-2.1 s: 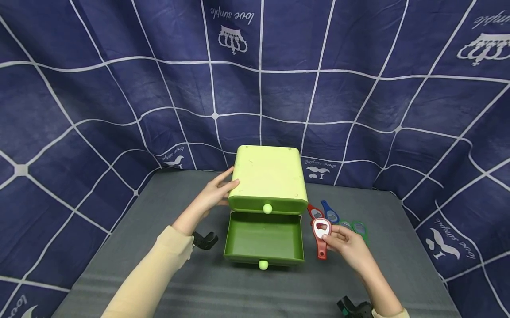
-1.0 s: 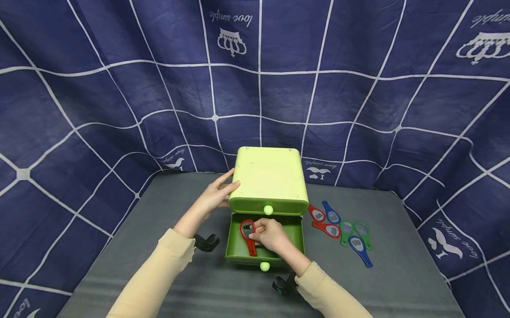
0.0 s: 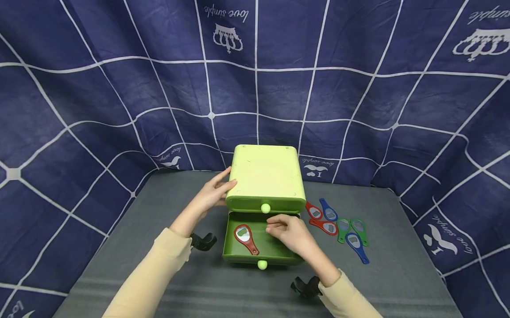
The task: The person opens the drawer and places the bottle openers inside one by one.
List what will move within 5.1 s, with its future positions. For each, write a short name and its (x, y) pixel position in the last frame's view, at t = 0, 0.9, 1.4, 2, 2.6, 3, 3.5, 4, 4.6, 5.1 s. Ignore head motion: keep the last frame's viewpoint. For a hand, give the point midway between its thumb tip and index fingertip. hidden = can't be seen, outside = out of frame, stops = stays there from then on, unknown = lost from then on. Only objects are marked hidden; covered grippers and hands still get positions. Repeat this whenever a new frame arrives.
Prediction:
blue bottle opener: (356, 246) (356, 246) (356, 244) (356, 244) (350, 244) (327, 235) (290, 235) (266, 236) (263, 237) (262, 239)
right hand: (264, 230) (357, 234) (363, 248) (361, 249) (354, 249) (330, 238) (291, 239) (266, 240) (262, 241) (262, 242)

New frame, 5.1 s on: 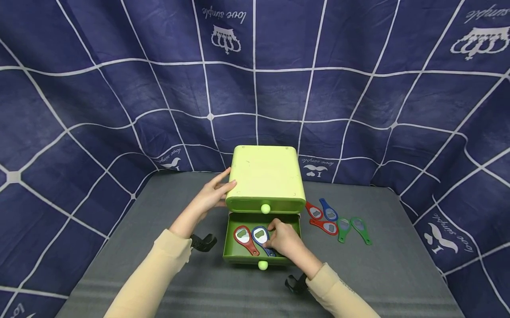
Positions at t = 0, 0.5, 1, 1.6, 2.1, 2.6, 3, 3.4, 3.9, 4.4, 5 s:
green bottle opener: (360, 229) (360, 229) (360, 229) (360, 229) (359, 227) (359, 227) (360, 228) (355, 228) (325, 225) (295, 230) (278, 229)
right hand: (262, 242) (280, 234) (334, 221) (366, 225) (366, 230) (366, 234) (365, 238) (359, 234) (328, 234) (298, 239) (278, 236)

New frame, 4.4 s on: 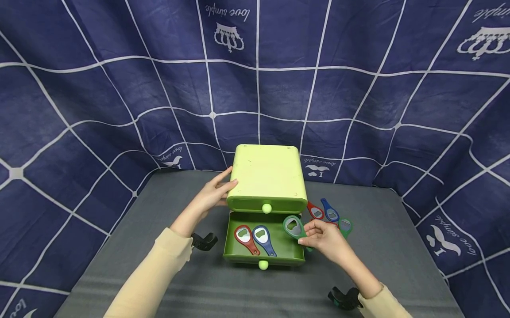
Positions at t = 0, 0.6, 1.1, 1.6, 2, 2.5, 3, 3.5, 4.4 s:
green bottle opener: (296, 231) (279, 229) (278, 231) stops
right hand: (299, 239) (279, 236) (276, 234) (276, 235) (278, 234) (268, 245) (258, 282) (255, 278) (257, 261)

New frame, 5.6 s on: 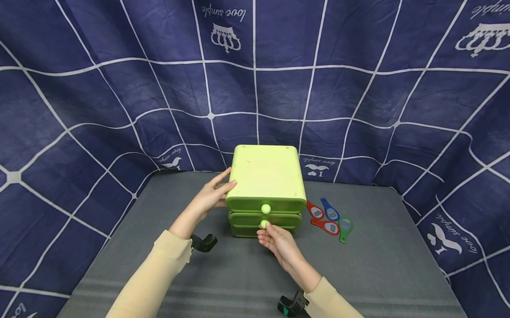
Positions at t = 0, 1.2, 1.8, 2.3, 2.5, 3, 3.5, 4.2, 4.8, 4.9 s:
green bottom drawer with knob: (257, 233) (257, 233) (257, 233) (264, 232) (264, 232) (263, 235) (262, 243) (262, 251) stops
right hand: (259, 227) (259, 227) (260, 240) (258, 241) (258, 240) (257, 245) (256, 262) (256, 281) (256, 286) (256, 287)

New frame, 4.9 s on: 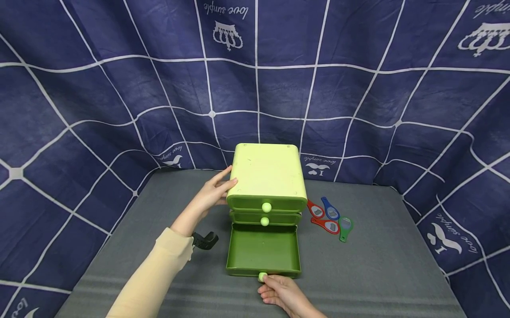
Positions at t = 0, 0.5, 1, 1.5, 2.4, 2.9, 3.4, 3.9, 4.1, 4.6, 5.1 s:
green bottle opener: (345, 228) (345, 228) (345, 228) (345, 228) (345, 226) (348, 229) (336, 227) (306, 238) (296, 241) (273, 252) (263, 263)
right hand: (256, 285) (277, 293) (324, 253) (348, 223) (349, 226) (353, 229) (340, 226) (306, 236) (295, 239) (268, 250) (260, 265)

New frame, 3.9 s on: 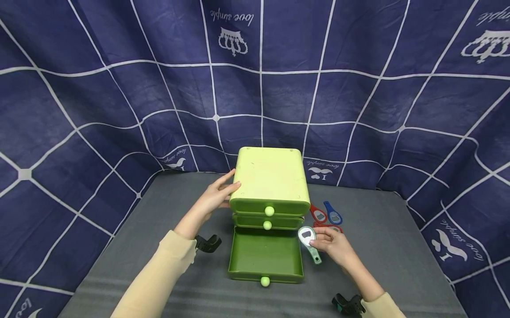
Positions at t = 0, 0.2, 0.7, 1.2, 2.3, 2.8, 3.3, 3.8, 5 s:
green bottle opener: (308, 242) (299, 245) (275, 256) (266, 267) stops
red bottle opener: (330, 228) (330, 228) (330, 228) (330, 228) (330, 228) (330, 228) (328, 230) (329, 231) (320, 251)
right hand: (309, 240) (298, 243) (271, 253) (262, 269) (301, 234) (326, 227) (333, 230) (333, 234) (324, 249)

